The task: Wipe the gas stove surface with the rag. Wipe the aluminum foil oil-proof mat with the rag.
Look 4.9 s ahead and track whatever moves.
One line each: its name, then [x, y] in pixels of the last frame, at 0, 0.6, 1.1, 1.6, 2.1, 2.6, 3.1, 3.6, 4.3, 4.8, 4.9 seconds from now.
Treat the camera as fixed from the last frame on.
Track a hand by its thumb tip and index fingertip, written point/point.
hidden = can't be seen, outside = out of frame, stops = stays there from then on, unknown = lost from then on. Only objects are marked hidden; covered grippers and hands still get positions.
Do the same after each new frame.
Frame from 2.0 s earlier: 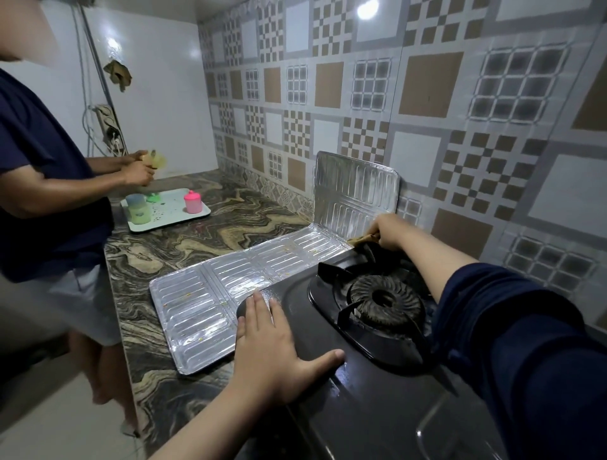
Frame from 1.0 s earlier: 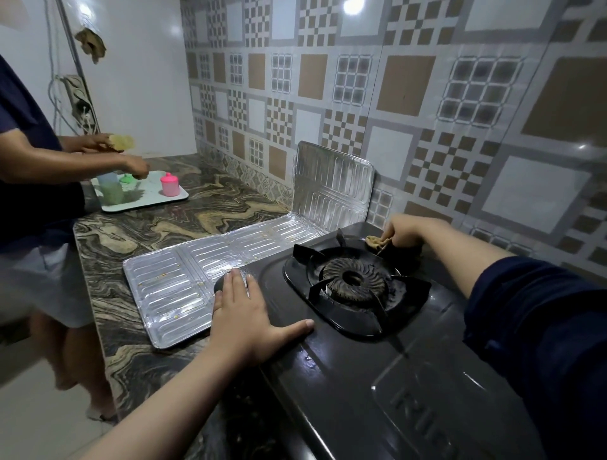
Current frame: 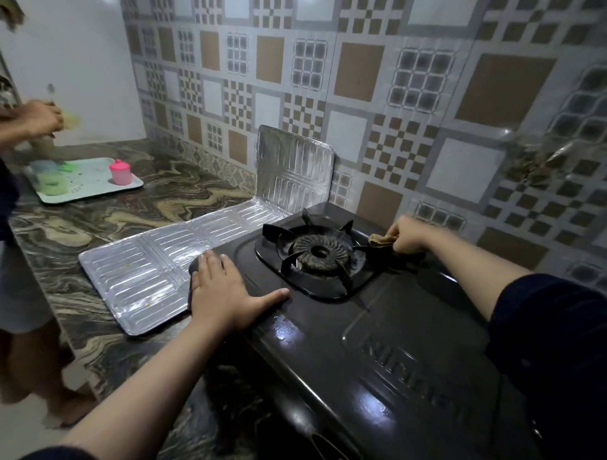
brown rag: [387, 244] [423, 281] [235, 250] [98, 205] [133, 220] [101, 253] [112, 278] [137, 309] [112, 221] [103, 258] [108, 269]
aluminum foil oil-proof mat: [237, 223] [237, 223] [237, 223] [237, 223] [237, 223] [237, 223] [237, 223] [237, 223] [224, 232] [218, 231] [217, 231]
left hand: [289, 289]/[223, 251] [296, 293]/[222, 257] [213, 235]/[200, 239] [97, 182]/[96, 186] [95, 260]/[79, 249] [109, 286]/[91, 264] [104, 290]/[83, 251] [103, 288]/[81, 251] [84, 293]/[73, 250] [86, 301]/[74, 257] [84, 301]/[71, 255]
right hand: [402, 247]/[383, 249] [417, 278]/[410, 283] [234, 242]/[239, 236] [92, 235]/[98, 217] [137, 221]/[136, 221] [123, 264]/[103, 243] [135, 288]/[112, 270] [165, 291]/[134, 306] [129, 224]/[114, 221] [131, 258]/[100, 245] [138, 267]/[103, 259]

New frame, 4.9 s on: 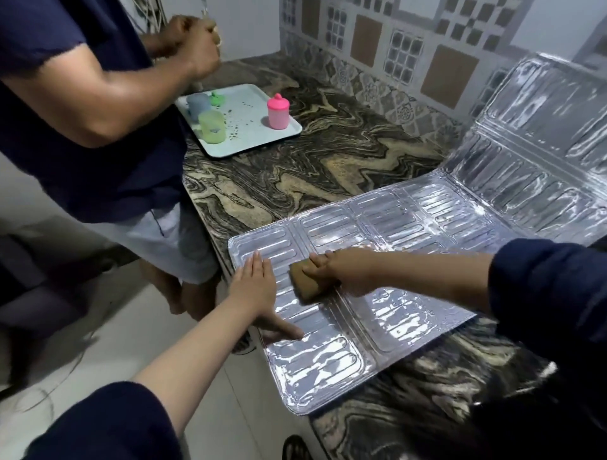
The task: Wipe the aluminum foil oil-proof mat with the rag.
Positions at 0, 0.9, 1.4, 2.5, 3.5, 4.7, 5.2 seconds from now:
brown rag: [310, 280] [371, 294] [307, 232] [387, 292] [325, 233] [359, 212] [335, 225]
aluminum foil oil-proof mat: [444, 239] [428, 254] [436, 244] [433, 257] [419, 264] [410, 268] [399, 262]
left hand: [302, 335]/[267, 253] [310, 341]/[262, 259] [339, 333]/[297, 249] [323, 350]/[286, 257] [364, 348]/[327, 263] [336, 364]/[332, 273] [357, 331]/[326, 248]
right hand: [346, 284]/[302, 262] [395, 271]/[368, 288] [333, 246]/[305, 216] [416, 275]/[391, 291] [345, 247]/[339, 236] [376, 214]/[365, 213] [363, 237]/[333, 205]

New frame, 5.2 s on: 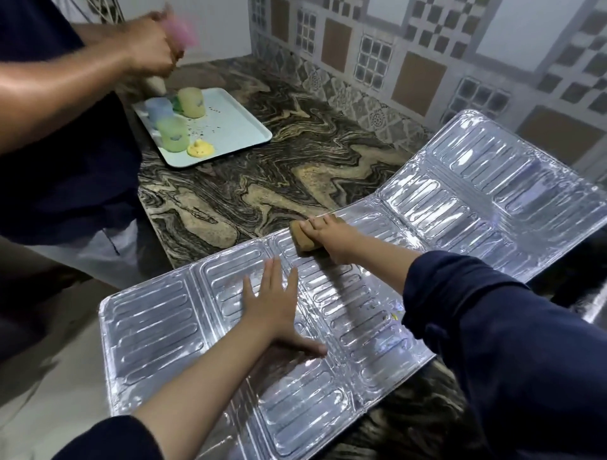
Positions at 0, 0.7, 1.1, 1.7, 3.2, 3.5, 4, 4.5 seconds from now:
brown rag: [304, 237] [372, 336] [424, 363] [369, 292] [331, 243] [375, 303] [433, 330] [319, 239]
aluminum foil oil-proof mat: [372, 273] [377, 278] [375, 283] [378, 278] [374, 272] [371, 275] [352, 284] [339, 291]
left hand: [325, 355]/[294, 264] [327, 352]/[294, 263] [328, 357]/[294, 266] [328, 355]/[295, 264] [328, 350]/[295, 261] [326, 351]/[292, 262] [303, 359]/[268, 267] [292, 359]/[255, 270]
right hand: [334, 250]/[302, 216] [416, 337]/[361, 314] [456, 363]/[433, 366] [361, 288]/[366, 264] [353, 253]/[322, 228] [402, 308]/[369, 301] [443, 319]/[409, 325] [333, 237]/[303, 218]

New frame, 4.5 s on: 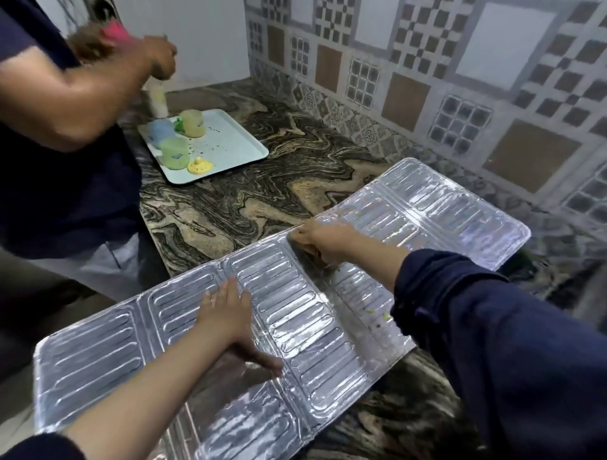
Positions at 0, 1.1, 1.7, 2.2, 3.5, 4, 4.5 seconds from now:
brown rag: [308, 249] [384, 339] [365, 274] [295, 250] [295, 316] [342, 293] [342, 274]
aluminum foil oil-proof mat: [327, 299] [328, 297] [323, 311] [304, 316] stops
left hand: [282, 366]/[247, 281] [336, 355]/[290, 273] [329, 379]/[288, 286] [309, 389]/[268, 292] stops
right hand: [321, 247]/[292, 230] [403, 340]/[381, 344] [379, 256]/[345, 269] [316, 259]/[286, 239] [325, 342]/[283, 313] [371, 314]/[333, 287] [357, 265]/[350, 271]

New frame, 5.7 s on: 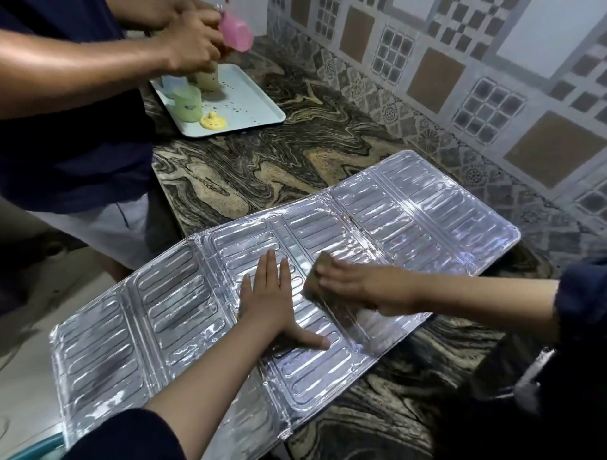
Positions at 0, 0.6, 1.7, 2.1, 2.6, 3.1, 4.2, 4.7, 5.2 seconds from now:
brown rag: [322, 280] [402, 267] [421, 301] [347, 197] [317, 222] [319, 220] [413, 347] [378, 241] [334, 226]
aluminum foil oil-proof mat: [318, 283] [318, 287] [320, 292] [297, 312] [293, 308] [291, 307] [291, 314] [291, 317] [290, 310]
left hand: [328, 348]/[283, 257] [331, 352]/[282, 261] [330, 358]/[283, 263] [298, 396]/[261, 283] [338, 354]/[299, 260] [338, 351]/[302, 259] [339, 351]/[299, 258] [340, 356]/[301, 261] [338, 349]/[300, 257]
right hand: [362, 298]/[319, 275] [433, 280]/[392, 267] [449, 291]/[416, 303] [368, 198]/[341, 191] [334, 243]/[311, 207] [333, 239]/[312, 204] [440, 352]/[417, 352] [379, 242]/[357, 248] [352, 253]/[319, 218]

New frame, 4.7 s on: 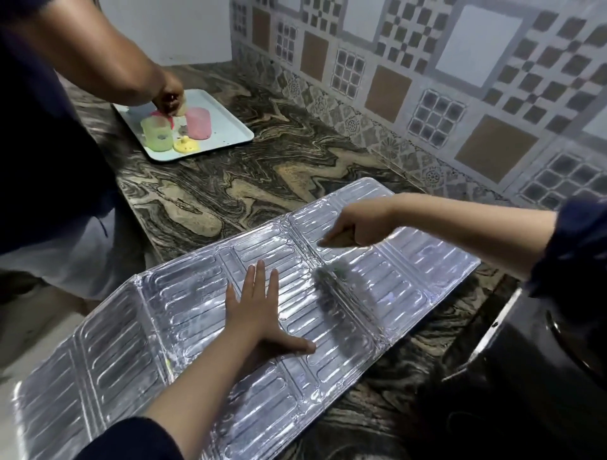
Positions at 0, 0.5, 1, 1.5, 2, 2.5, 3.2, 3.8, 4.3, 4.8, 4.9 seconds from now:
brown rag: [340, 239] [302, 230] [331, 267] [397, 308] [292, 253] [288, 239] [344, 195] [322, 252] [370, 218] [279, 225] [281, 228]
aluminum foil oil-proof mat: [266, 321] [264, 314] [265, 313] [266, 319] [242, 340] [240, 326] stops
left hand: [314, 352]/[273, 266] [313, 345]/[271, 263] [311, 346]/[269, 263] [311, 348]/[269, 264] [294, 368]/[251, 281] [303, 292]/[253, 243] stops
right hand: [341, 240]/[321, 247] [322, 254]/[287, 225] [354, 281]/[323, 274] [400, 299]/[385, 315] [309, 265]/[283, 242] [317, 278]/[284, 234] [354, 206]/[343, 193] [351, 274]/[316, 248] [388, 228]/[370, 211] [298, 250]/[269, 231] [300, 255]/[269, 235]

